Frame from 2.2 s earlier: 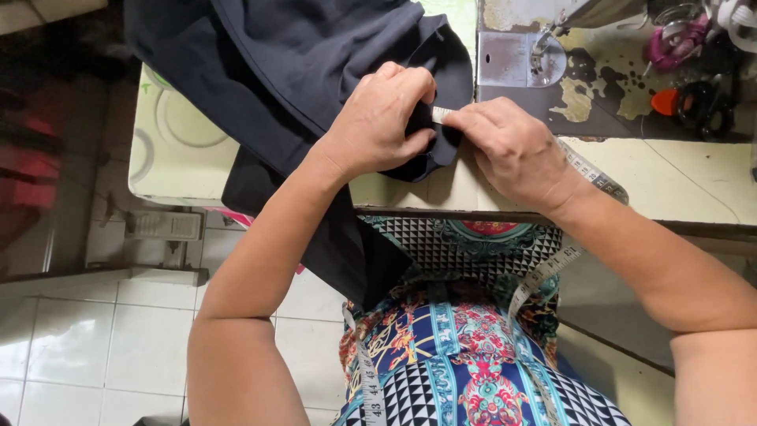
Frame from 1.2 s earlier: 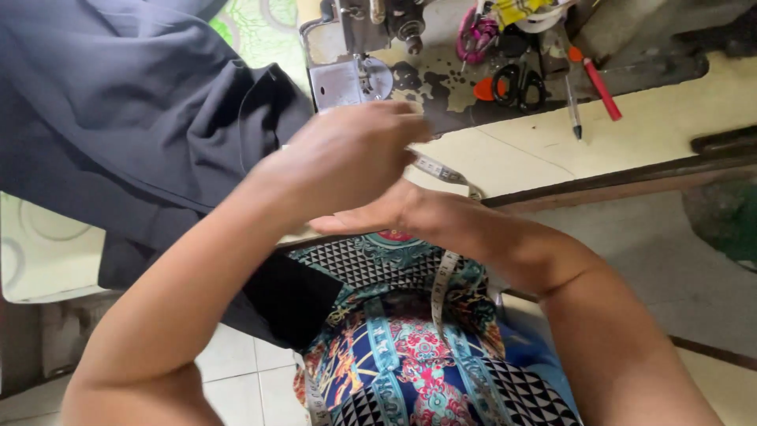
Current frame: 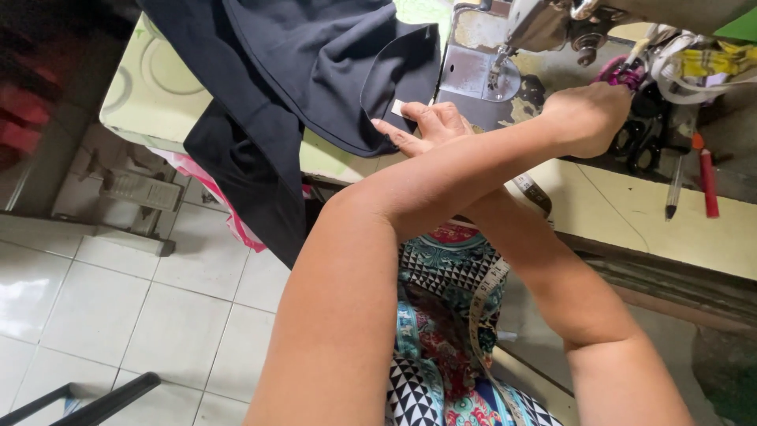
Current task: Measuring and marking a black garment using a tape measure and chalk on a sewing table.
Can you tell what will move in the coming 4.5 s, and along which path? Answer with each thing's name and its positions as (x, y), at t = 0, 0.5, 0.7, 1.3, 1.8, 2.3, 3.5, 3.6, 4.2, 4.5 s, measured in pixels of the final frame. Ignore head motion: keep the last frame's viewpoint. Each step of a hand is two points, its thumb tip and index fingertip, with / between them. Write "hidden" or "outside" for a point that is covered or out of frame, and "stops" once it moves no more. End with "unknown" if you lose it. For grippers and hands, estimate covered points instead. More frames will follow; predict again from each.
black garment: (284, 77) (284, 77) (284, 77) (284, 77) (284, 77) (284, 77) (284, 52) (278, 40) (282, 72) (282, 91)
white tape measure: (532, 193) (520, 181) (519, 176) (518, 173) (523, 174) (521, 176) (476, 208) (482, 210) (437, 194) (440, 193)
orange tailor's chalk: (512, 105) (416, 73) (388, 82) (378, 87) (379, 86) (381, 85) hidden hidden hidden hidden
left hand: (581, 125)/(599, 132) (422, 81)/(409, 73) (390, 82)/(377, 78) (373, 89)/(376, 82) (378, 89)/(383, 80) (369, 75)/(374, 70) (293, 114)/(301, 76) (294, 114)/(306, 75) outside (267, 45)/(272, 38)
right hand: (385, 136)/(400, 106) (383, 172)/(389, 131) (382, 170)/(392, 130) (381, 168)/(395, 131) (385, 170)/(401, 137) (385, 169)/(380, 120) (445, 99)/(438, 97) (426, 90)/(422, 65) (393, 78)/(396, 58) (370, 106)/(356, 80)

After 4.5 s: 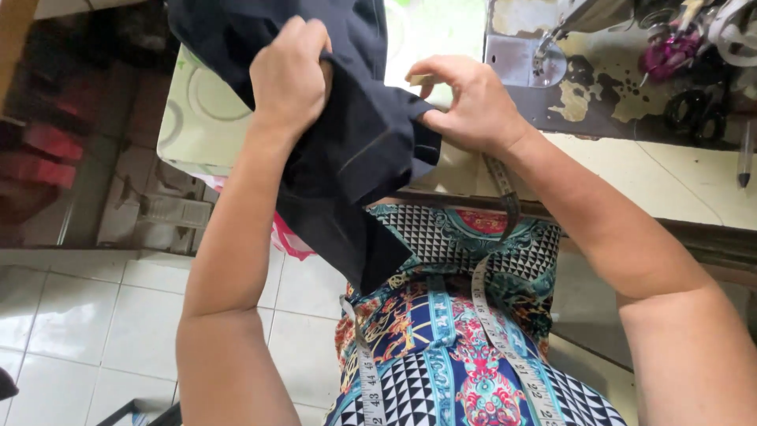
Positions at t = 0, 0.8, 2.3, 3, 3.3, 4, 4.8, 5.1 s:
black garment: (337, 106) (314, 87) (324, 87) (312, 91) (317, 84) (317, 100) (325, 105) (326, 103)
white tape measure: (505, 189) (477, 181) (517, 195) (534, 197) (531, 191) (528, 185) (520, 209) (518, 205)
left hand: (316, 63)/(321, 55) (376, 141)/(389, 143) (412, 161)/(415, 158) (409, 132)/(441, 73) (394, 153)/(412, 123) (421, 153)/(416, 150) (406, 151)/(428, 142) (405, 154)/(429, 141)
right hand: (425, 111)/(411, 87) (401, 111)/(413, 83) (430, 120)/(427, 107) (434, 136)/(445, 114) (434, 138)/(434, 95) (464, 113)/(451, 75) (478, 135)/(472, 126) (481, 135)/(481, 135)

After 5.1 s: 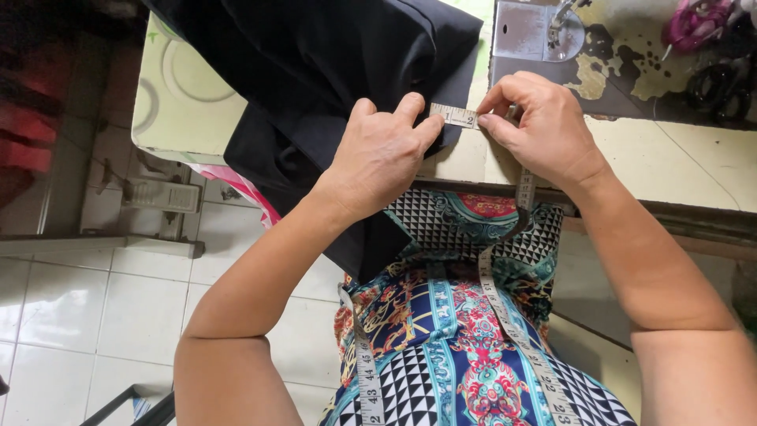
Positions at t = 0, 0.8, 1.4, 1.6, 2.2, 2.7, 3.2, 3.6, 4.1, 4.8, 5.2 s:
black garment: (313, 83) (323, 79) (323, 80) (323, 81) (320, 77) (315, 65) stops
white tape measure: (524, 193) (526, 193) (520, 193) (519, 193) (518, 201) (506, 208) (514, 208) (516, 210) (516, 218) stops
orange tailor's chalk: hidden hidden hidden hidden hidden hidden hidden (419, 96) (420, 97) (422, 98) (432, 82)
left hand: (402, 138)/(429, 124) (402, 137)/(428, 127) (410, 136)/(429, 128) (413, 138)/(435, 119) (422, 135)/(432, 125) (416, 67)/(420, 67) (476, 74)/(467, 64) (413, 101)/(433, 73) (436, 95)/(449, 65) (416, 97)/(422, 93) (419, 86)/(426, 82)
right hand: (484, 116)/(485, 117) (484, 119)/(474, 117) (481, 118)/(476, 115) (481, 117)/(477, 116) (472, 124)/(447, 101) (458, 150)/(433, 105) (453, 136)/(438, 113) (457, 152)/(450, 136) (455, 163)/(450, 140) (455, 165)/(432, 131) (456, 166)/(437, 129)

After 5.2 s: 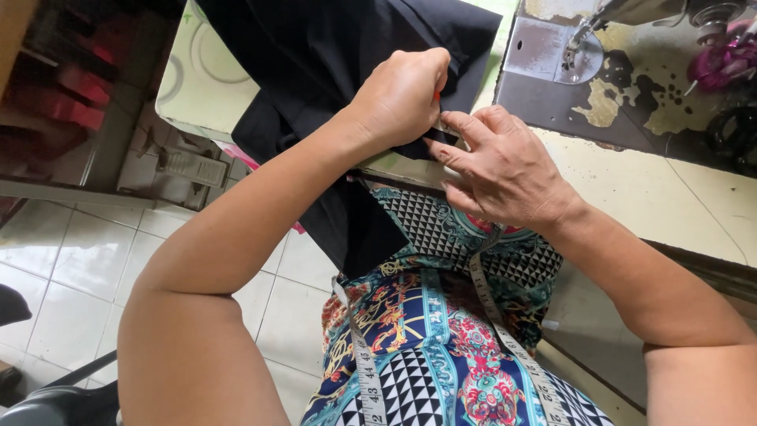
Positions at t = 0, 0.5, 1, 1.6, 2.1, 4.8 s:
black garment: (319, 71) (319, 71) (332, 108) (346, 83) (347, 97) hidden
white tape measure: (492, 237) (494, 227) (503, 222) (486, 193) (486, 200) hidden
orange tailor's chalk: (436, 95) (422, 52) outside hidden hidden hidden
left hand: (424, 97)/(429, 94) (419, 48)/(438, 35) (446, 24)/(419, 3) outside (403, 6)/outside (470, 209)/(407, 138)
right hand: (445, 179)/(430, 140) (446, 166)/(430, 136) (495, 148)/(444, 122) (454, 99)/(464, 49) (442, 109)/(480, 123) unknown

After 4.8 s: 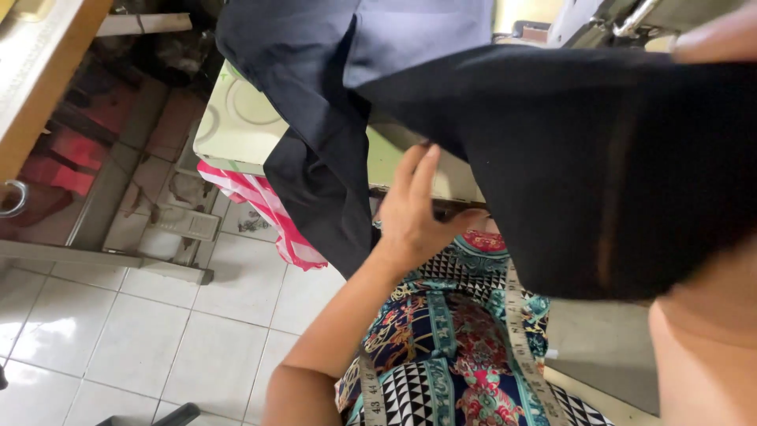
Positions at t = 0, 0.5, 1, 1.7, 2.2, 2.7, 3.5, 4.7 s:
black garment: hidden hidden (491, 70) (351, 119) (338, 102) (324, 98) (327, 102) (335, 76)
white tape measure: hidden hidden (520, 320) (517, 288) (499, 196) (508, 194) (513, 198) (504, 184)
left hand: (485, 210)/(434, 147) (511, 116)/(458, 68) (345, 27)/(339, 24) (327, 59)/(346, 37) (413, 172)/(429, 166) (418, 154)/(415, 161) (464, 187)/(438, 155) (459, 174)/(441, 151)

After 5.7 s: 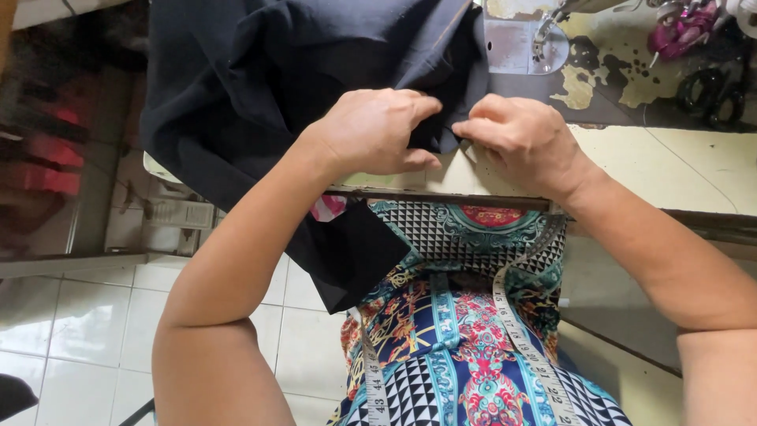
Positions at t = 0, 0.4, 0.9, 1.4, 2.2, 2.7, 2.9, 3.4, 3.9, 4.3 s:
black garment: (290, 89) (288, 78) (284, 66) (292, 80) (286, 90) (282, 98) (287, 99) stops
white tape measure: (544, 234) (549, 242) (555, 242) (549, 238) (560, 203) (548, 194) (560, 196) (532, 189) (528, 185) (520, 188)
left hand: (430, 163)/(434, 112) (427, 76)/(428, 46) (397, 118)/(430, 92) (423, 115)/(427, 116) (427, 143)/(452, 110) (422, 138)/(434, 111) (423, 134)/(428, 125) (421, 127)/(425, 128) (423, 136)/(437, 118) (420, 139)/(443, 106)
right hand: (478, 129)/(464, 132) (467, 145)/(462, 136) (489, 150)/(459, 141) (504, 145)/(467, 130) (476, 93)/(451, 75) (456, 107)/(444, 68) (474, 113)/(459, 68) (472, 96)/(459, 82) (494, 91)/(480, 89) (481, 105)/(487, 107)

